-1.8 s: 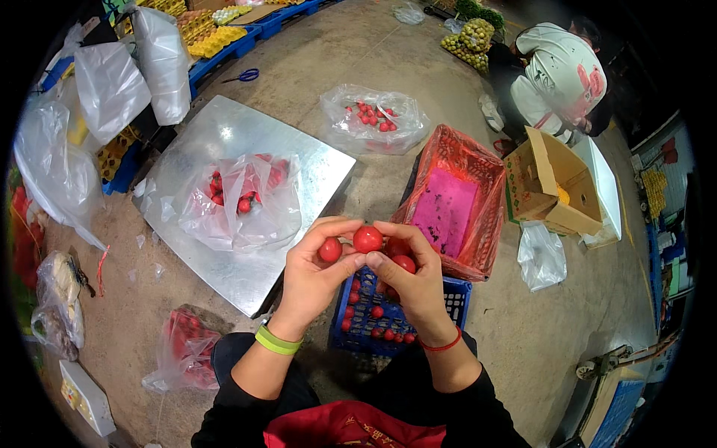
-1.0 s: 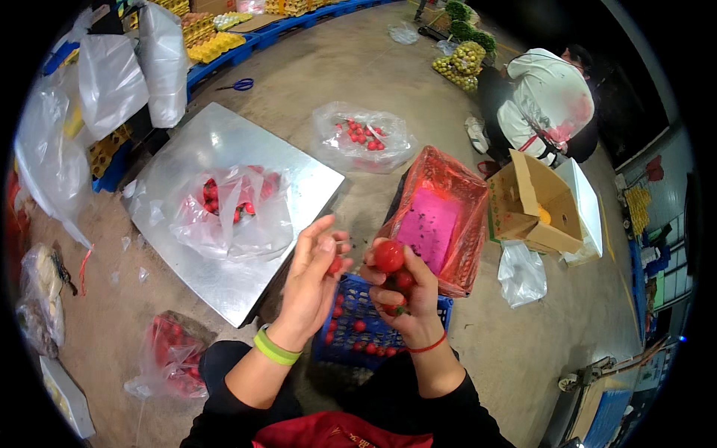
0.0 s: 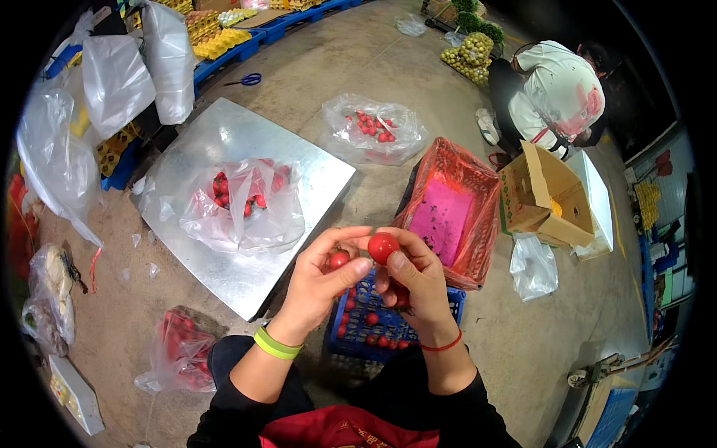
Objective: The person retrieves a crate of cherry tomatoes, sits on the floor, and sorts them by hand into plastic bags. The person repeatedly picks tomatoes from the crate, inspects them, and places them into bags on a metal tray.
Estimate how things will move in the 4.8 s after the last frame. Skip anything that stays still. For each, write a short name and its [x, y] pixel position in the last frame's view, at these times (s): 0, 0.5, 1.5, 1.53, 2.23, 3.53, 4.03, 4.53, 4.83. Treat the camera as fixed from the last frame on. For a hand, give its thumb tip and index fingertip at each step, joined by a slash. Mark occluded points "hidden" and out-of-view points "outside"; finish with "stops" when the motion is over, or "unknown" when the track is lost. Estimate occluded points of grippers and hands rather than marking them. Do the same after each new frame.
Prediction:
handful of cherry tomatoes: [372, 258] [357, 262] [344, 259] [346, 259] [340, 259] [349, 245] [354, 248] [335, 281] [167, 314]
left hand: [365, 262]/[367, 231] [344, 252]/[354, 222] [325, 231]/[345, 210] [327, 231]/[347, 211] [322, 225]/[348, 222] [319, 224]/[348, 209] [318, 229]/[347, 215] [313, 264]/[326, 247] [155, 290]/[164, 273]
right hand: [393, 249]/[379, 232] [406, 238]/[375, 244] [417, 242]/[394, 236] [417, 242]/[395, 235] [415, 247]/[393, 225] [443, 232]/[423, 213] [392, 257]/[408, 218] [362, 269]/[374, 230] [234, 238]/[236, 207]

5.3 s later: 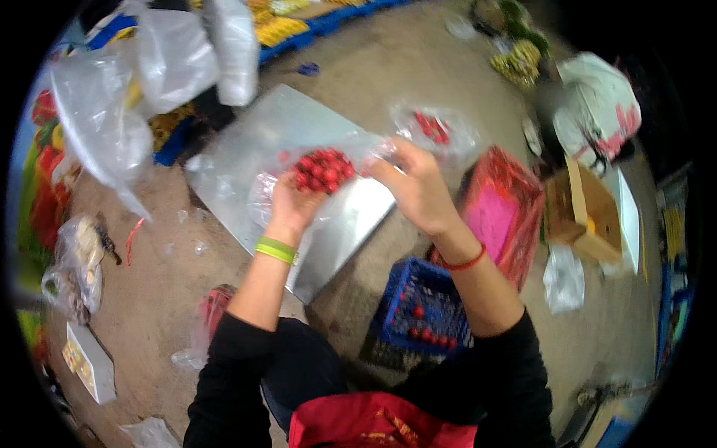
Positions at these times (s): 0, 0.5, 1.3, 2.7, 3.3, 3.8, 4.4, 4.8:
handful of cherry tomatoes: hidden [421, 278] [405, 281] [417, 291] [480, 296] [492, 289] [493, 280] [492, 275]
single red cherry tomato: hidden hidden hidden hidden [462, 283] [447, 273] [449, 263] [449, 259]
left hand: [291, 163]/[309, 155] [411, 285]/[413, 276] [412, 270]/[413, 264] [411, 282]/[415, 274] [463, 303]/[473, 265] [453, 294]/[455, 257] [447, 277]/[454, 234] [448, 280]/[440, 229]
right hand: [369, 156]/[367, 156] [448, 284]/[447, 271] [402, 297]/[413, 263] [412, 296]/[412, 286] [477, 281]/[458, 263] [497, 265]/[477, 251] [498, 253]/[480, 241] [497, 251]/[480, 239]

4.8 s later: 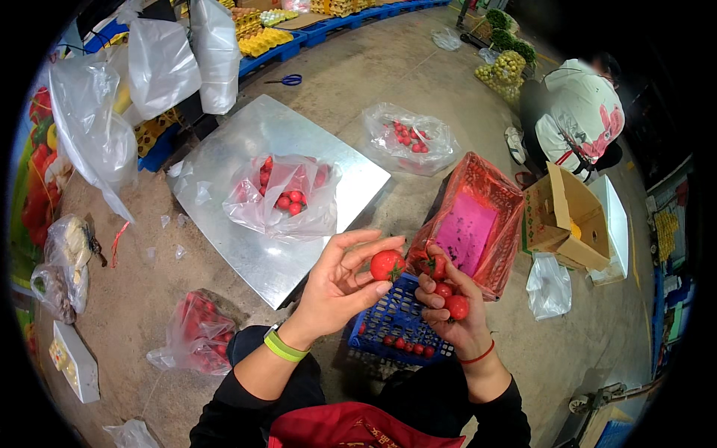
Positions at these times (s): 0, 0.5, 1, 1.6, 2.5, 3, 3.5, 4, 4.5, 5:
handful of cherry tomatoes: [445, 288] [445, 294] [430, 294] [432, 294] [503, 286] [474, 277] [447, 278] [455, 271] [445, 260] [433, 253]
single red cherry tomato: [387, 265] [389, 271] [401, 281] [403, 274] [436, 135] hidden hidden hidden hidden hidden
left hand: [386, 288]/[376, 232] [392, 297]/[385, 251] [403, 299]/[401, 265] [407, 299]/[408, 271] [431, 152]/[435, 159] [468, 285]/[475, 246] [431, 288]/[422, 244] [404, 256]/[404, 220] [398, 242]/[406, 222] [407, 245]/[413, 227]
right hand: [454, 262]/[435, 248] [453, 268]/[437, 257] [414, 280]/[417, 264] [420, 274]/[417, 265] [506, 261]/[492, 265] [486, 246]/[460, 260] [467, 266]/[455, 268] [490, 248]/[464, 278] [452, 268]/[456, 252] [426, 269]/[443, 240]

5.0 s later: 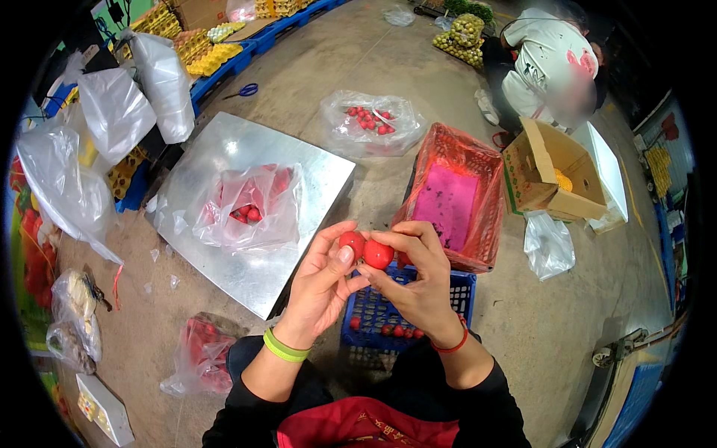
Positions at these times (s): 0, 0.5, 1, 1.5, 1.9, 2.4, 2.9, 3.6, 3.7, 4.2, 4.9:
clear plastic bag of cherry tomatoes: [249, 207] [249, 207] [249, 207] [249, 207] [249, 207] [249, 207] [257, 194] [252, 204] stops
handful of cherry tomatoes: [374, 251] [362, 255] [356, 242] [353, 237] [348, 236] [292, 273] [201, 242] hidden hidden hidden hidden
handful of cherry tomatoes: [407, 332] [407, 332] [407, 332] [407, 332] [407, 332] [407, 332] [407, 332] [407, 332] [407, 332] [410, 325] [396, 315]
left hand: [343, 248]/[352, 225] [356, 260]/[356, 237] [339, 254]/[338, 221] [313, 231]/[340, 222] [313, 230]/[344, 227] [274, 260]/[298, 260] [196, 238]/[198, 225] [301, 321]/[289, 292] [326, 333]/[322, 309] [387, 311]/[389, 299] [381, 311]/[390, 301]
right hand: [369, 270]/[379, 236] [361, 271]/[367, 238] [390, 256]/[398, 220] [427, 232]/[402, 218] [423, 223]/[393, 226] [300, 288]/[293, 274] [238, 206]/[240, 198] [344, 250]/[340, 225] [398, 268]/[395, 251] [411, 327]/[417, 312] [391, 322]/[397, 304]

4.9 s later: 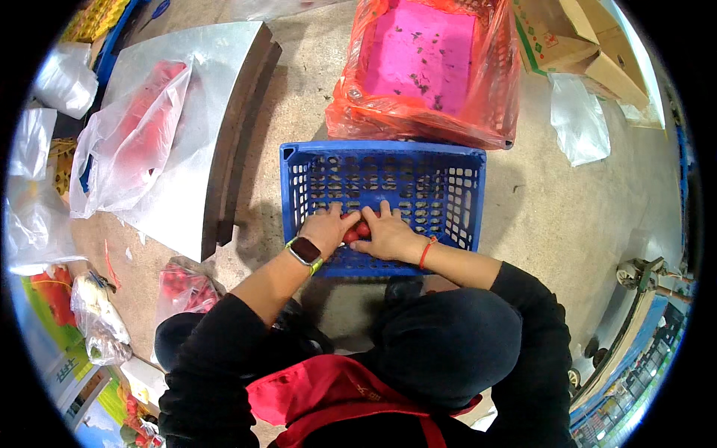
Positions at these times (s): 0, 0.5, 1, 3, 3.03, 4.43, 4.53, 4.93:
pair of cherry tomatoes: [351, 235] [344, 235] [230, 267] [30, 267] [30, 268] [68, 320] [87, 331] [95, 340]
handful of cherry tomatoes: [367, 230] [359, 233] [348, 244] [164, 213] [167, 213] [138, 279] [142, 304] [138, 291]
left hand: [339, 230]/[353, 212] [340, 238]/[345, 222] [195, 254]/[243, 193] [36, 305]/[22, 213] [35, 303]/[23, 216] [36, 285]/[65, 283] [59, 307]/[87, 301] [67, 314]/[90, 313]
right hand: [354, 249]/[365, 214] [343, 249]/[362, 220] [335, 260]/[354, 221] [56, 73]/[59, 208] [57, 72]/[61, 206] [73, 346]/[37, 265] [82, 371]/[39, 280] [82, 348]/[40, 291]

